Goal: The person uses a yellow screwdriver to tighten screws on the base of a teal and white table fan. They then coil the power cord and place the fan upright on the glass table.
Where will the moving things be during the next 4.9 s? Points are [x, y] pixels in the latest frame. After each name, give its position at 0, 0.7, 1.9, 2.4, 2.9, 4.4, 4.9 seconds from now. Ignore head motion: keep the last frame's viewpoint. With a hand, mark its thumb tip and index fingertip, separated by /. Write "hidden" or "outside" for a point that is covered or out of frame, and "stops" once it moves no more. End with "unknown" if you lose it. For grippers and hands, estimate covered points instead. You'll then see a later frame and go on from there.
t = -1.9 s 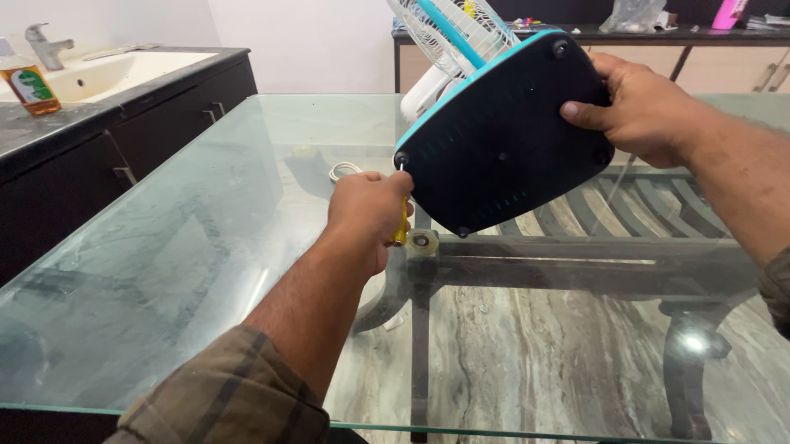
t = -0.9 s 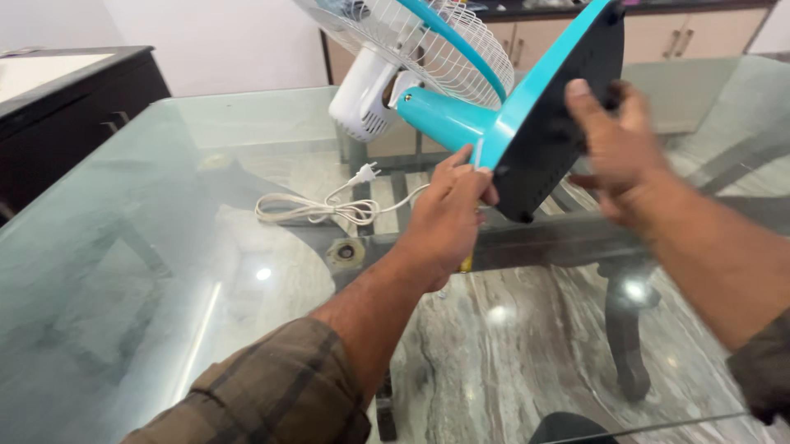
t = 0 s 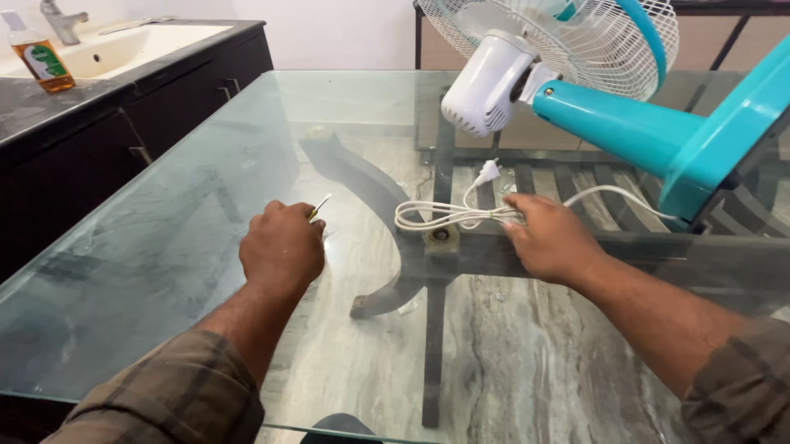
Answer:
yellow screwdriver: [312, 215] [299, 240] stops
white power cord with plug: [475, 215] [491, 236] [481, 244] [505, 248] [489, 245] [489, 241] [493, 251]
left hand: [325, 223]/[314, 217] [494, 241]/[482, 237] [463, 230]/[452, 226] [496, 242]/[502, 198] [461, 233]/[446, 230] [471, 237]/[460, 232] [476, 245]/[470, 227]
right hand: [501, 222]/[504, 194] [498, 249]/[505, 239] [492, 271]/[497, 254] [496, 263]/[499, 247] [515, 255]/[515, 251] [499, 250]/[519, 251] [522, 259]/[509, 255]

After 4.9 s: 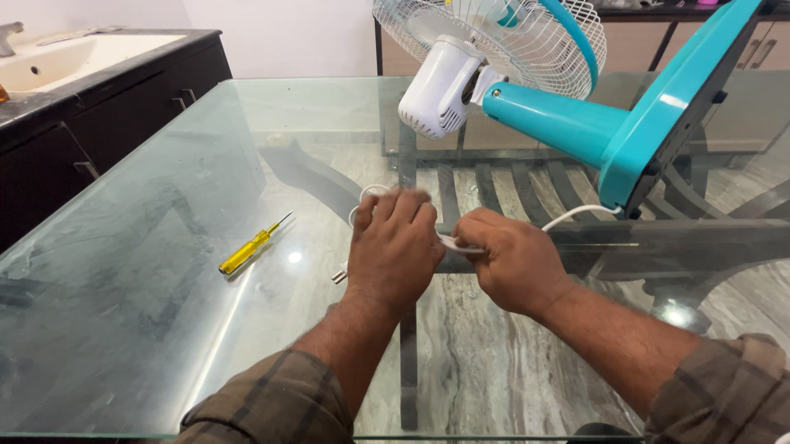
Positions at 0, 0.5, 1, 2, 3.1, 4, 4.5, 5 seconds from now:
white power cord with plug: [447, 242] [433, 228] [440, 225] [435, 219] [442, 226] [462, 219] [475, 245] [541, 246]
left hand: [432, 238]/[426, 221] [386, 206]/[364, 202] [420, 217]/[407, 215] [390, 204]/[381, 207] [403, 214]/[397, 219] [416, 218]/[402, 218] [429, 224]/[413, 223] [407, 217]/[397, 219]
right hand: [476, 248]/[463, 245] [481, 241]/[477, 254] [447, 242]/[448, 204] [456, 222]/[467, 229] [458, 233]/[452, 222] [478, 215]/[468, 224] [441, 238]/[459, 245] [443, 247]/[440, 248]

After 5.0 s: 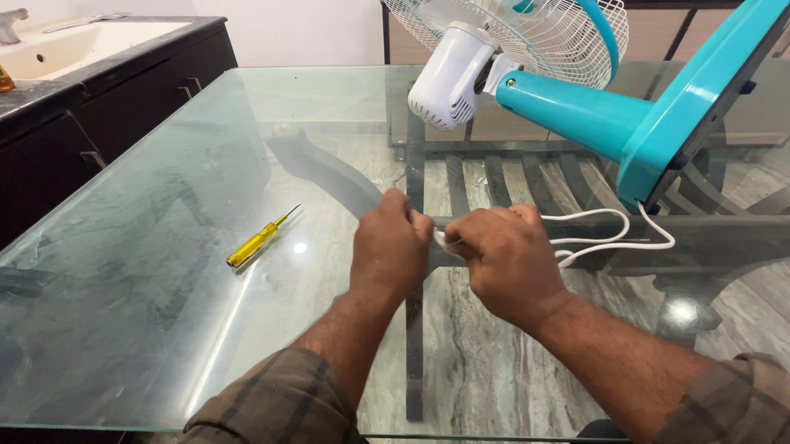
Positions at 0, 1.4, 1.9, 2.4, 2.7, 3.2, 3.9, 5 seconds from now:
white power cord with plug: [558, 244] [531, 265] [568, 254] [570, 254] [563, 254] [555, 249] [545, 269] [572, 255]
left hand: [417, 211]/[407, 213] [451, 221]/[433, 217] [425, 206]/[420, 213] [433, 218]/[418, 215] [448, 218]/[427, 218] [431, 208]/[422, 209] [458, 235]/[456, 229] [444, 218]/[443, 228]
right hand: [456, 244]/[452, 245] [454, 230]/[465, 246] [456, 222]/[467, 232] [455, 219]/[469, 240] [455, 198]/[462, 223] [469, 203]/[474, 233] [486, 256]/[523, 261] [479, 234]/[463, 233]

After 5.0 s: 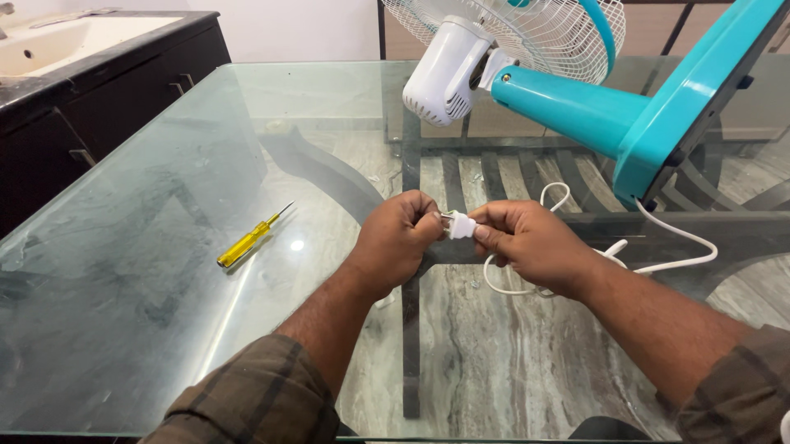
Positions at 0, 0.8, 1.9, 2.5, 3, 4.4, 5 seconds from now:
white power cord with plug: [568, 253] [593, 251] [497, 250] [525, 219] [458, 235] [496, 241] [453, 195]
left hand: [438, 217]/[438, 226] [387, 222]/[363, 214] [330, 232]/[334, 233] [409, 115]/[443, 133] [285, 96]/[309, 80] [481, 245]/[478, 236] [270, 78]/[294, 99]
right hand: [474, 232]/[459, 232] [474, 239]/[475, 241] [537, 237]/[528, 240] [488, 147]/[485, 152] [479, 282]/[473, 224] [595, 193]/[580, 222] [672, 212]/[690, 220]

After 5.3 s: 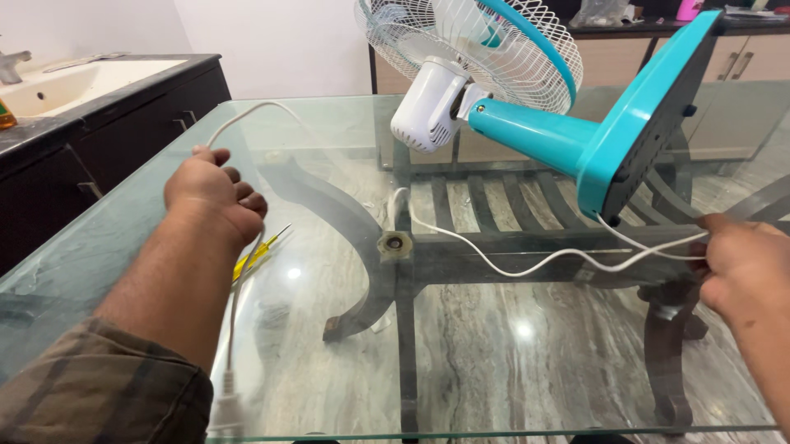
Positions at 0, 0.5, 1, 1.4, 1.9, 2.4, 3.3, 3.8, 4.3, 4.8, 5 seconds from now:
white power cord with plug: [444, 233] [404, 239] [463, 243] [459, 247] [469, 253] [489, 258] [436, 245] [439, 233] [433, 260] [427, 253] [426, 245]
left hand: [198, 148]/[227, 154] [344, 107]/[361, 122] [444, 265]/[428, 202] [379, 292]/[389, 279] [426, 219]/[444, 229] [461, 208]/[476, 224] [331, 166]/[370, 145] [380, 185]/[414, 196] [334, 177]/[383, 197] [368, 165]/[393, 203] [346, 171]/[376, 199]
right hand: [704, 210]/[698, 214] [501, 233]/[540, 180] [540, 210]/[505, 218] [573, 219]/[542, 225] [545, 202]/[517, 217] [475, 201]/[455, 236] [430, 268]/[444, 296] [450, 238]/[456, 275] [438, 265]/[443, 301] [532, 180]/[522, 209] [564, 182]/[516, 198]

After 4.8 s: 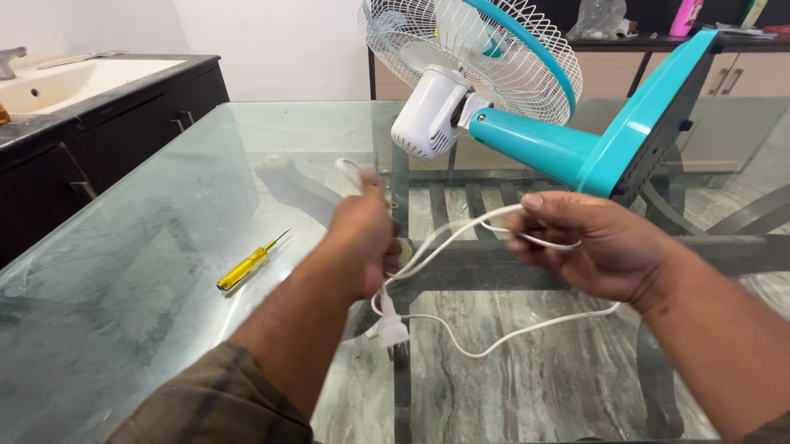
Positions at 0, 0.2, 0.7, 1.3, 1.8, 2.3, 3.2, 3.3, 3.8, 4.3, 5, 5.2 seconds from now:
white power cord with plug: [426, 259] [426, 251] [442, 262] [461, 276] [450, 255] [392, 233] [468, 265] [465, 259] [437, 256] [429, 241] [409, 250] [393, 264]
left hand: [368, 170]/[393, 208] [347, 176]/[376, 205] [354, 190]/[384, 218] [426, 177]/[450, 208] [443, 192]/[463, 211] [331, 185]/[349, 192] [485, 190]/[486, 239] [506, 212]/[495, 249] [422, 203]/[437, 222] [412, 192]/[443, 215] [389, 209]/[405, 216] [378, 214]/[398, 223]
right hand: [531, 188]/[520, 216] [563, 190]/[516, 206] [534, 180]/[506, 177] [471, 205]/[441, 199] [459, 221]/[477, 203] [481, 232]/[472, 246] [490, 184]/[481, 196] [493, 180]/[471, 204] [460, 211]/[440, 235] [442, 244]/[436, 283] [458, 269]/[468, 296] [461, 283]/[482, 299]

